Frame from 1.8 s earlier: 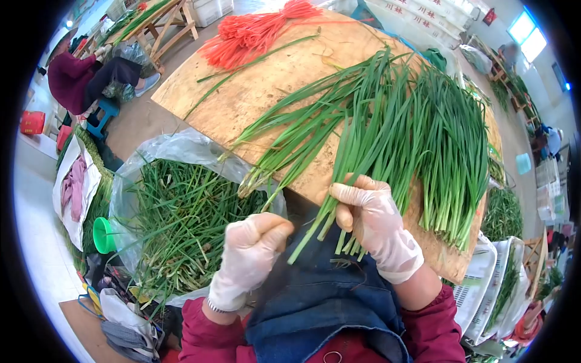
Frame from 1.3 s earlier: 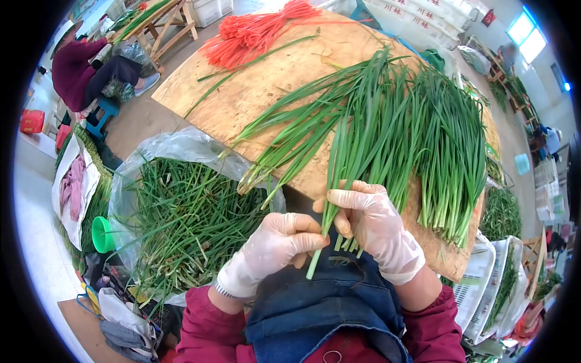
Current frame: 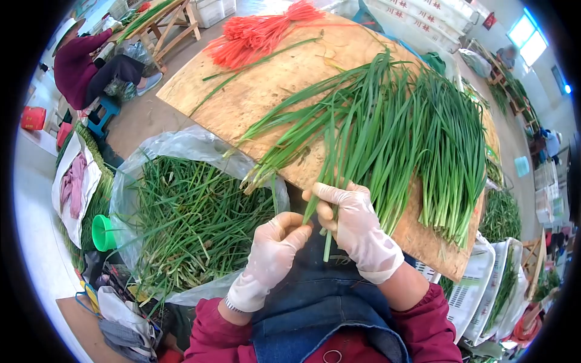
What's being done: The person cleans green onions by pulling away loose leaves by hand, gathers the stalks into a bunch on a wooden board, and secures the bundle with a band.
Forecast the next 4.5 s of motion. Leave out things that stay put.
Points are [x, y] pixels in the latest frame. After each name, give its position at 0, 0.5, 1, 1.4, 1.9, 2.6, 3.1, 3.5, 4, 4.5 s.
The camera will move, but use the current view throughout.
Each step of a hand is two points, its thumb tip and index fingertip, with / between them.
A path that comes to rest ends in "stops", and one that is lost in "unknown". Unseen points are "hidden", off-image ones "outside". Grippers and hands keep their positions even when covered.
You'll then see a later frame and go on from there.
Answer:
bunch of green onions: [350, 159] [361, 148] [349, 158] [346, 169] [357, 165] [341, 167] [347, 169] [338, 173] [345, 177] [360, 165]
left hand: [309, 231]/[306, 229] [216, 211]/[210, 229] [260, 220]/[270, 224] [283, 224]/[288, 215] [256, 158]/[257, 153] [302, 214]/[306, 220] [172, 243]/[185, 250] [294, 226]/[299, 230] [289, 217]/[294, 223] [210, 224]/[223, 232]
right hand: [317, 187]/[317, 191] [341, 164]/[338, 167] [325, 187]/[321, 181] [311, 194]/[319, 188] [330, 195]/[334, 189] [312, 198]/[318, 188] [313, 194]/[323, 183] [305, 200]/[312, 184] [312, 203]/[321, 186] [338, 187]/[342, 172]

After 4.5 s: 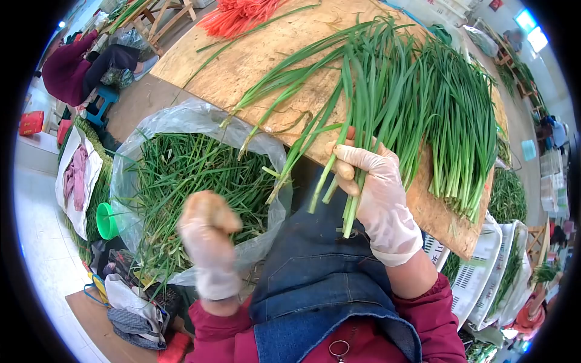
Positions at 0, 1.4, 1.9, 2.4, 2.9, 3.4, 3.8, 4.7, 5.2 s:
bunch of green onions: [365, 123] [355, 123] [365, 121] [360, 117] [366, 107] [368, 108] [366, 112] [354, 117] [357, 117]
single green onion stalk: [283, 98] [283, 98] [283, 98] [283, 98] [283, 98] [303, 95] [338, 145] [333, 146] [332, 154]
left hand: [202, 194]/[217, 202] [292, 161]/[293, 152] [246, 82]/[241, 76] [298, 173]/[287, 163] [191, 213]/[181, 203] [271, 163]/[268, 152] [299, 180]/[305, 178] [312, 197]/[310, 193] [305, 178]/[306, 188]
right hand: [341, 147]/[345, 131] [322, 134]/[320, 147] [351, 140]/[333, 142] [352, 132]/[333, 137] [364, 127]/[345, 129] [347, 124]/[335, 131] [337, 137]/[331, 130] [329, 146]/[325, 138] [332, 143]/[327, 141]

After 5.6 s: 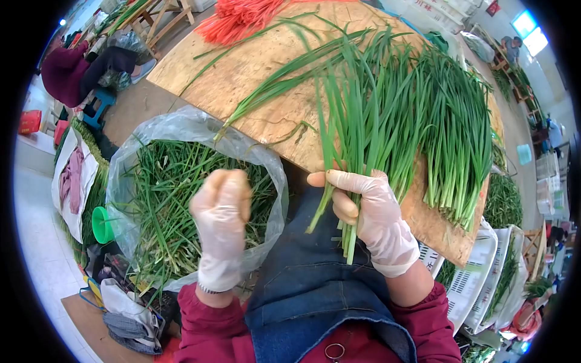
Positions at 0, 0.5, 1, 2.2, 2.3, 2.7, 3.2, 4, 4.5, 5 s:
bunch of green onions: [352, 145] [354, 137] [377, 118] [337, 125] [336, 128] [352, 114] [338, 125] [430, 98] [408, 131] [385, 132]
single green onion stalk: [271, 89] [271, 89] [269, 80] [310, 135] [309, 140] [313, 153] [306, 157] hidden hidden hidden
left hand: [240, 173]/[247, 193] [239, 231]/[244, 223] [228, 128]/[218, 118] [282, 177]/[284, 178] [280, 181]/[279, 181] [168, 228]/[168, 225] [286, 198]/[296, 200] [271, 170]/[247, 151] [172, 194]/[173, 189] [243, 161]/[239, 160]
right hand: [333, 175]/[320, 180] [325, 171]/[316, 165] [379, 143]/[360, 140] [295, 153]/[303, 156] [297, 151]/[303, 154] [321, 132]/[321, 137] [312, 156]/[304, 143] [442, 108]/[407, 89] [398, 152]/[392, 150] [424, 166]/[415, 167]

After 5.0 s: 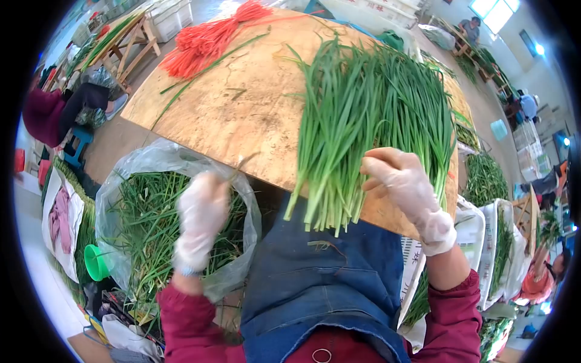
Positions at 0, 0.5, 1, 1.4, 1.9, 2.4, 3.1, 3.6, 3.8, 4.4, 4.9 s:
bunch of green onions: [336, 136] [336, 136] [340, 129] [311, 174] [311, 179] [351, 102] [356, 83] [434, 85] [429, 115] [417, 135] [412, 127]
left hand: [211, 181]/[207, 182] [309, 178]/[278, 151] [325, 166]/[306, 161] [289, 237]/[291, 225] [304, 216]/[311, 204] [370, 173]/[367, 131] [364, 146]/[365, 128] [465, 100]/[464, 96] [463, 116]/[458, 124] [441, 126]/[421, 122] [429, 140]/[415, 133]
right hand: [370, 158]/[366, 161] [336, 210]/[330, 207] [339, 186]/[340, 173] [331, 247]/[335, 235] [340, 209]/[326, 208] [386, 154]/[381, 120] [383, 143]/[378, 117] [473, 81]/[456, 77] [465, 108]/[455, 114] [449, 133]/[456, 133] [441, 142]/[443, 126]

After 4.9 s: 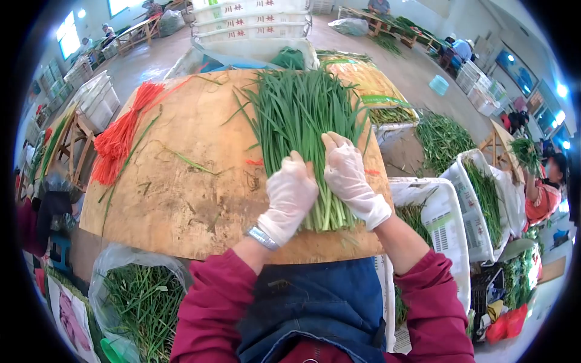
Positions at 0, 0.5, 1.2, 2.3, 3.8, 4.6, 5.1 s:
bunch of green onions: [310, 145] [310, 151] [310, 151] [310, 151] [287, 155] [270, 154] [269, 153]
red tie band: [255, 162] [254, 163] [255, 160] [261, 158] [281, 160] [248, 165] [245, 168]
left hand: [309, 161]/[295, 160] [243, 158]/[243, 151] [252, 159]/[252, 156] [262, 157]/[263, 157] [270, 160]/[267, 162] [238, 169]/[239, 169] [228, 168]/[234, 167]
right hand: [332, 153]/[328, 134] [380, 138]/[379, 133] [369, 174]/[369, 171] [363, 160]/[363, 156] [286, 166]/[287, 161] [245, 165]/[249, 161] [247, 169]/[245, 166]

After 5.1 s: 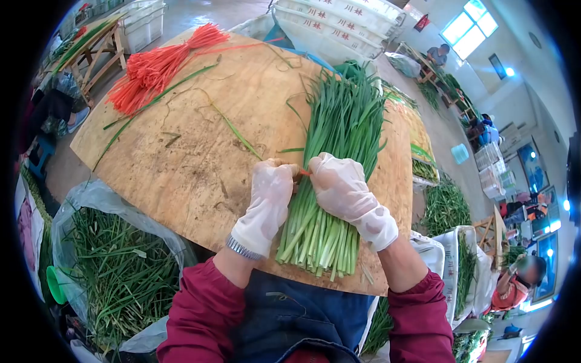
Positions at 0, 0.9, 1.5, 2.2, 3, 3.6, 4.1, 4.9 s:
bunch of green onions: [334, 168] [332, 168] [339, 165] [355, 168] [359, 180] [321, 155] [478, 150] [472, 155]
red tie band: [304, 172] [301, 173] [303, 175] [328, 183] [359, 193] [313, 165] [432, 212] [427, 212]
left hand: [294, 167]/[298, 167] [294, 166]/[299, 165] [301, 173]/[299, 170] [319, 173]/[315, 172] [339, 166]/[338, 181] [291, 147]/[289, 156] [381, 182]/[387, 169] [399, 183]/[401, 183]
right hand: [317, 179]/[315, 174] [315, 183]/[313, 174] [313, 179]/[313, 175] [324, 179]/[329, 151] [395, 175]/[388, 181] [341, 114]/[329, 118] [530, 116]/[506, 94] [490, 158]/[481, 144]

